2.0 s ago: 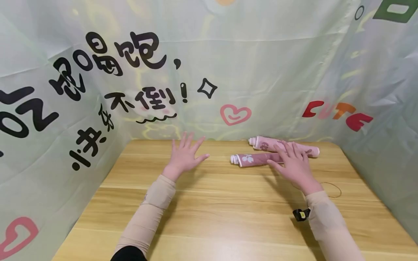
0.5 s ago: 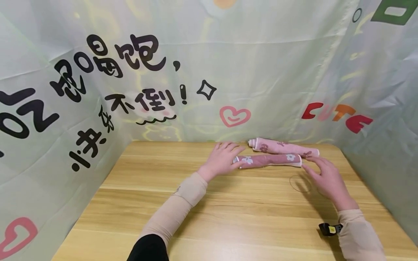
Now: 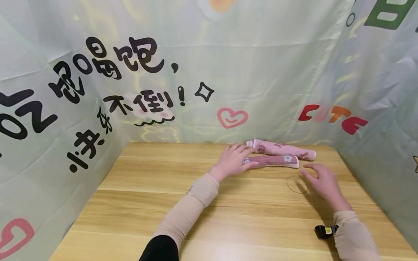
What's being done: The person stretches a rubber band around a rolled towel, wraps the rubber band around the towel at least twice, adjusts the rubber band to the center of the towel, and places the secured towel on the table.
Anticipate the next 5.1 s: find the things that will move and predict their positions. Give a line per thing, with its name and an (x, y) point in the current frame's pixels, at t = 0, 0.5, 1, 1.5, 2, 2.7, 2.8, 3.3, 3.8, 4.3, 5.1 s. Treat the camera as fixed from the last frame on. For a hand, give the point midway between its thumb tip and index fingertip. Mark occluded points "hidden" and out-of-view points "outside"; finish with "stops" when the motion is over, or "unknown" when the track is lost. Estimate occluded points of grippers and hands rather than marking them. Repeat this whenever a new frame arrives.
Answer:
dark pink rolled towel with white flowers: (264, 162) (264, 162) (264, 162) (263, 162) (263, 162) (261, 163) (260, 163) (249, 157) (241, 155) (232, 155) (222, 154)
thin brown rubber band: (298, 184) (298, 184) (298, 184) (297, 185) (297, 187) (296, 187) (296, 187) (298, 182) (299, 172) (293, 168) (284, 163)
left hand: (261, 157) (274, 157) (279, 155) (281, 159) (281, 162) (276, 163) (275, 162) (264, 156) (254, 154) (247, 152) (236, 151)
right hand: (307, 168) (304, 177) (304, 182) (305, 184) (307, 188) (308, 185) (308, 183) (309, 173) (302, 163) (296, 159) (290, 156)

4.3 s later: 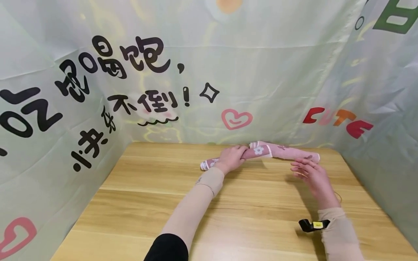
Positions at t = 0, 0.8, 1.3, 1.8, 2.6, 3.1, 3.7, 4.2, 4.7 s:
dark pink rolled towel with white flowers: (236, 157) (227, 155) (223, 158) (227, 162) (236, 166) (239, 168) (239, 169) (234, 169) (228, 165)
thin brown rubber band: (298, 170) (289, 166) (282, 166) (267, 157) (260, 157) (257, 158) (252, 163) (246, 167) (241, 167)
left hand: (251, 154) (240, 152) (236, 155) (239, 159) (248, 164) (252, 165) (258, 163) (252, 159) (243, 154)
right hand: (301, 162) (295, 158) (287, 159) (270, 158) (265, 158) (261, 159) (257, 161) (251, 168) (246, 178)

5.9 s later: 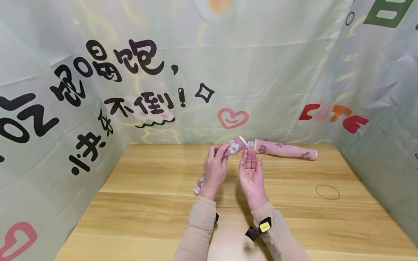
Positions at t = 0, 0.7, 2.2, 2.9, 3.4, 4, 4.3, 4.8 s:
dark pink rolled towel with white flowers: (219, 161) (216, 165) (224, 162) (230, 163) (227, 162) (233, 162) (237, 163) (239, 165)
thin brown rubber band: (244, 159) (239, 162) (239, 157) (234, 153) (223, 149) (219, 154) (222, 156) (224, 159)
left hand: (232, 149) (234, 154) (237, 157) (235, 149) (225, 145) (222, 155) stops
right hand: (260, 153) (248, 155) (249, 157) (244, 160) (233, 167) (243, 167) (249, 168) (252, 168)

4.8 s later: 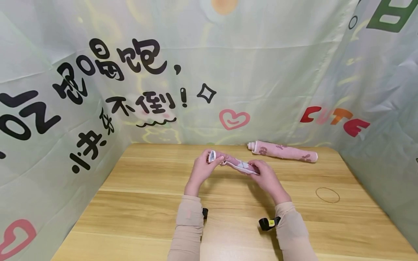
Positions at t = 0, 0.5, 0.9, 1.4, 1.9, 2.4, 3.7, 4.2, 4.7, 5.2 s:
dark pink rolled towel with white flowers: (240, 166) (242, 168) (244, 169) (246, 170) (250, 172) stops
thin brown rubber band: (225, 160) (225, 162) (227, 163) (230, 165) (233, 167) (232, 166) (241, 168) (242, 168) (239, 168) (236, 167)
left hand: (224, 156) (223, 158) (226, 158) (228, 160) (232, 162) (228, 159) (230, 161) stops
right hand: (253, 170) (248, 170) (245, 170) (236, 168) (235, 169) (234, 171) (244, 167) (247, 170) (244, 171) (240, 169)

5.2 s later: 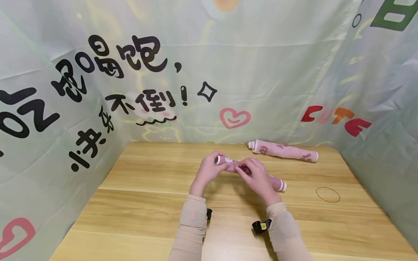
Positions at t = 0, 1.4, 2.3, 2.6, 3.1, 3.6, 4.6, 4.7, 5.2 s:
dark pink rolled towel with white flowers: (250, 172) (247, 168) (243, 168) (241, 169) (244, 167) (244, 169) (243, 172) (243, 172) (240, 171)
left hand: (232, 161) (230, 159) (226, 156) (226, 156) (230, 154) (232, 157) (231, 158) (231, 157) (227, 153)
right hand: (240, 169) (250, 168) (242, 169) (239, 171) (244, 166) (243, 167) (238, 175) stops

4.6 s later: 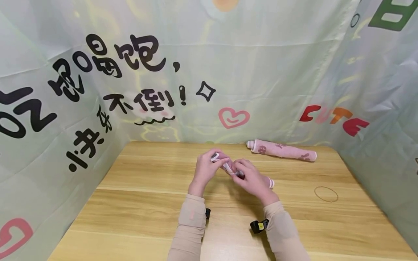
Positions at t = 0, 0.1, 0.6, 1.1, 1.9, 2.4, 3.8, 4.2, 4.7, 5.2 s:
left hand: (230, 157) (230, 157) (225, 153) (221, 153) (223, 150) (233, 161) (227, 161) stops
right hand: (236, 174) (236, 174) (238, 172) (237, 170) (244, 168) (248, 168) (237, 171) (238, 176) (238, 169) (241, 170)

